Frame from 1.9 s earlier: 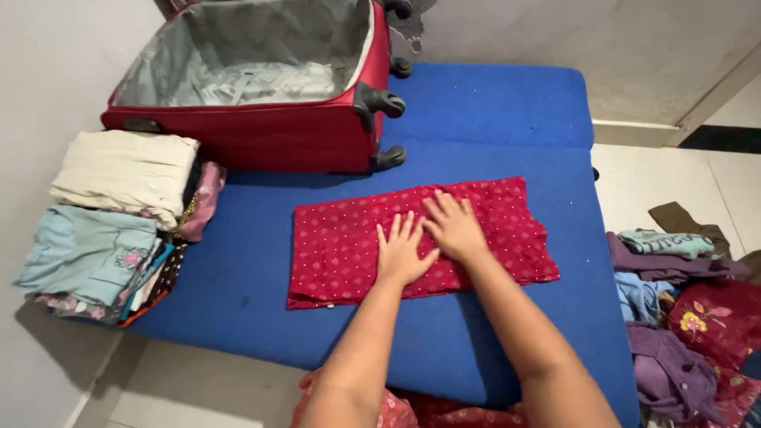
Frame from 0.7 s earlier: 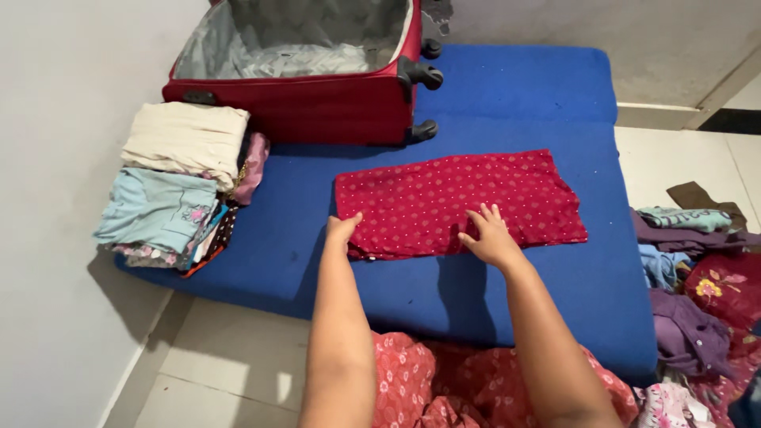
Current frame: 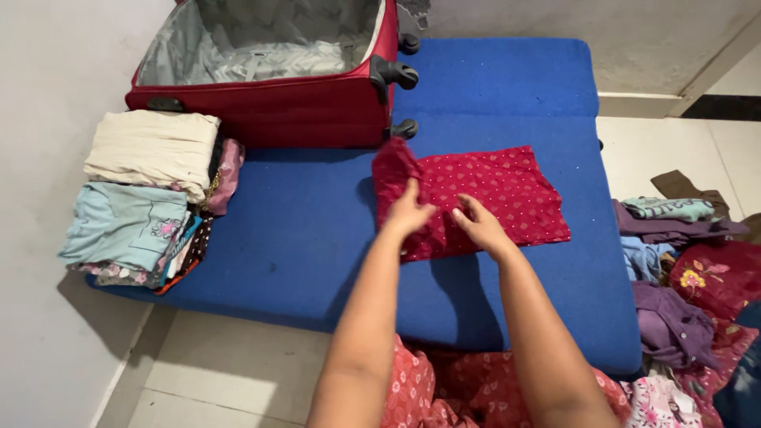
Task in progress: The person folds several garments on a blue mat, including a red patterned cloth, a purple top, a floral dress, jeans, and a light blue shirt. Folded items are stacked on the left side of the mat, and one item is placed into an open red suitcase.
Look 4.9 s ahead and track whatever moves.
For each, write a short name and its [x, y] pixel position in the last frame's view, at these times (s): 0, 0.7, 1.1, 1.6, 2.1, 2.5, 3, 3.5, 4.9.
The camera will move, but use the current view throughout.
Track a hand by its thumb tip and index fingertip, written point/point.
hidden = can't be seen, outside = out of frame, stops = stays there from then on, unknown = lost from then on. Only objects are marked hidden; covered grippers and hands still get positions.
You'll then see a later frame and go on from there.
red dotted cloth: [470, 200] [476, 206] [474, 207] [471, 203] [470, 204] [466, 208] [453, 207] [435, 211] [462, 215]
left hand: [430, 208]/[411, 181] [414, 191]/[418, 172] [418, 182]/[413, 161] [433, 183]/[432, 162] [399, 178]/[380, 181] [393, 175]/[395, 179] [374, 183]/[372, 187] [359, 187]/[357, 188] [468, 191]/[463, 162]
right hand: [454, 211]/[459, 195] [435, 231]/[432, 207] [441, 229]/[438, 206] [411, 253]/[428, 216] [418, 263]/[413, 226] [401, 266]/[409, 220] [401, 263]/[402, 220] [406, 259]/[391, 231] [445, 233]/[460, 200]

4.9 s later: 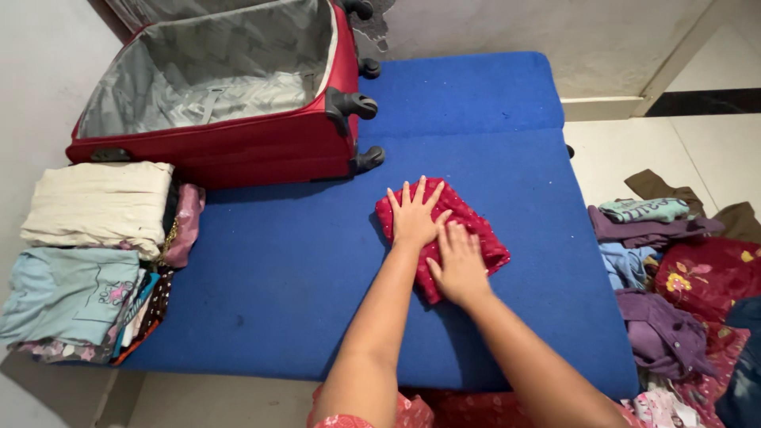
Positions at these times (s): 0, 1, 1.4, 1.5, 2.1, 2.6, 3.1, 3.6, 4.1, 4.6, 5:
red dotted cloth: [445, 235] [435, 227] [421, 242] [406, 250] [267, 264] [146, 123] [115, 181] stops
purple buttoned top: [664, 331] [664, 331] [664, 331] [664, 331] [664, 331] [664, 331] [664, 331] [664, 331] [664, 331] [663, 312] [641, 303]
left hand: [448, 211]/[440, 182] [391, 221]/[376, 224] [388, 234]/[405, 232] [379, 245]/[392, 239] [284, 294]/[252, 255] [166, 281]/[103, 280] [202, 284]/[143, 277] [373, 264]/[351, 239] [523, 297]/[503, 261] [596, 261]/[582, 233] [610, 279]/[601, 253]
right hand: [427, 259]/[441, 223] [459, 233]/[476, 221] [442, 246]/[434, 233] [427, 254]/[419, 240] [276, 263]/[267, 263] [110, 168]/[96, 123] [122, 229]/[87, 202] [390, 230]/[395, 202] [545, 232]/[573, 215] [601, 289]/[618, 275] [646, 302]/[654, 301]

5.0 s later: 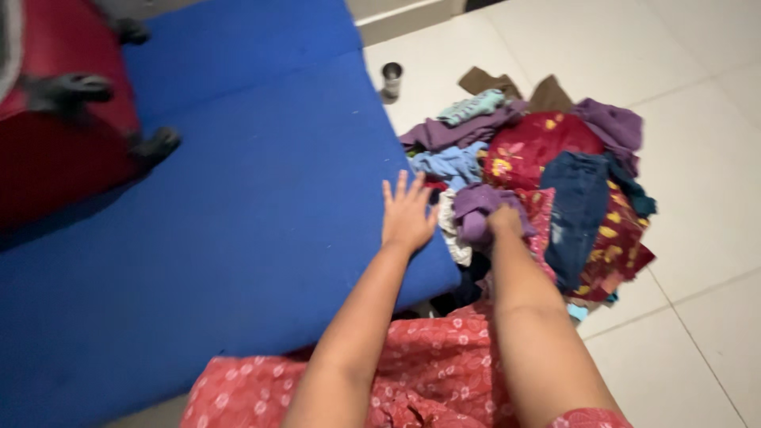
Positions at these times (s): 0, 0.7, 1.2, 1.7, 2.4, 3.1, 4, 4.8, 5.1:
purple buttoned top: [485, 212] [272, 276] [298, 252] [219, 306] [117, 310] [235, 276] [230, 278] outside [49, 383]
left hand: [435, 207]/[426, 185] [187, 238]/[221, 224] [244, 249]/[230, 241] [210, 249]/[216, 256] [146, 278]/[130, 267] [249, 267]/[233, 245] [252, 259]/[249, 255] [48, 229]/[44, 221] [68, 230]/[59, 223]
right hand: [492, 208]/[499, 204] [253, 311]/[227, 275] [325, 200]/[321, 188] [276, 265]/[254, 239] [265, 207]/[252, 189] [311, 221]/[314, 215] [294, 239]/[279, 228] [196, 273]/[180, 259] [218, 286]/[211, 257]

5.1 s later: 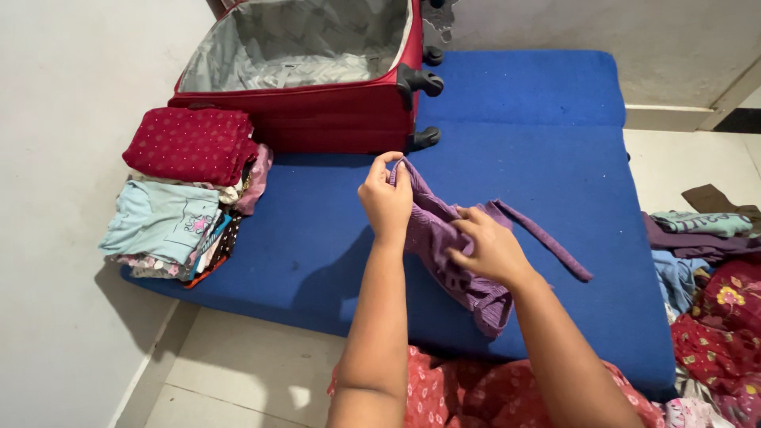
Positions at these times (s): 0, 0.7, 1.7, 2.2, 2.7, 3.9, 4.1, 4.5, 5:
purple buttoned top: [452, 244] [480, 264] [421, 223] [438, 222] [444, 239] stops
left hand: [401, 162]/[399, 155] [474, 239]/[472, 189] [380, 187]/[374, 171] [343, 186]/[339, 174] [403, 227]/[385, 194] [390, 277]/[406, 239] [386, 276]/[402, 238] [390, 246]/[376, 216] [388, 237]/[371, 229]
right hand: [453, 251]/[456, 227] [473, 212]/[472, 211] [470, 242]/[467, 226] [535, 202]/[539, 191] [489, 233]/[517, 203] [568, 239]/[574, 208] [561, 228]/[577, 206] [466, 234]/[471, 212] [465, 253]/[466, 226]

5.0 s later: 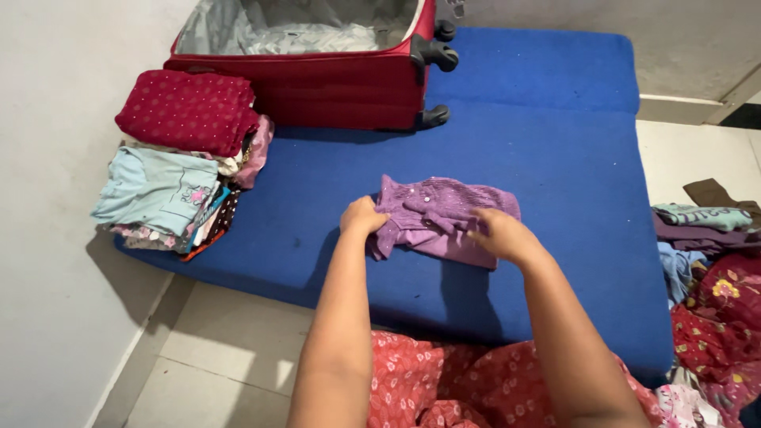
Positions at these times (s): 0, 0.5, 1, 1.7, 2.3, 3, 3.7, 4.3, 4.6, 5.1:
purple buttoned top: [442, 219] [477, 221] [472, 218] [428, 205] [160, 182] stops
red floral satin skirt: [730, 291] [730, 291] [730, 291] [730, 291] [730, 291] [730, 291] [730, 291] [760, 292] [757, 283] outside
left hand: [391, 216]/[373, 207] [483, 201]/[484, 200] [468, 244]/[458, 200] [358, 184]/[330, 159] [177, 218]/[122, 222] [476, 216]/[462, 189] [620, 249]/[606, 216] [684, 301]/[666, 285] [687, 294]/[667, 280] [696, 253]/[688, 239]
right hand: [470, 235]/[472, 207] [497, 207]/[522, 184] [485, 217]/[511, 212] [424, 195]/[429, 177] [181, 125]/[184, 93] [501, 221]/[521, 191] [640, 279]/[658, 271] [677, 299]/[695, 299] [689, 296]/[719, 294] outside

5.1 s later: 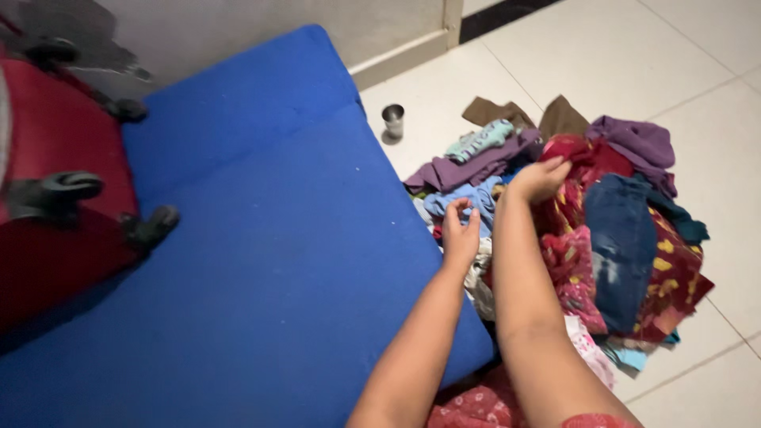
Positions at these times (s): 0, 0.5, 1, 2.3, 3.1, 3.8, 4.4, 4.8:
red floral satin skirt: [583, 172] [437, 185] [373, 226] [284, 268] [291, 148] [303, 188] [300, 180] [296, 187]
left hand: [475, 211]/[465, 200] [114, 305]/[128, 278] [253, 319]/[218, 300] [127, 353]/[105, 343] [172, 377]/[132, 345] [249, 356]/[226, 333] [252, 320]/[241, 322] [216, 311]/[251, 310]
right hand: [559, 157]/[558, 156] [228, 246]/[192, 226] [347, 249]/[386, 193] [286, 349]/[245, 262] [321, 229]/[316, 192] [310, 308]/[307, 285] [255, 330]/[237, 326] [223, 345]/[215, 341]

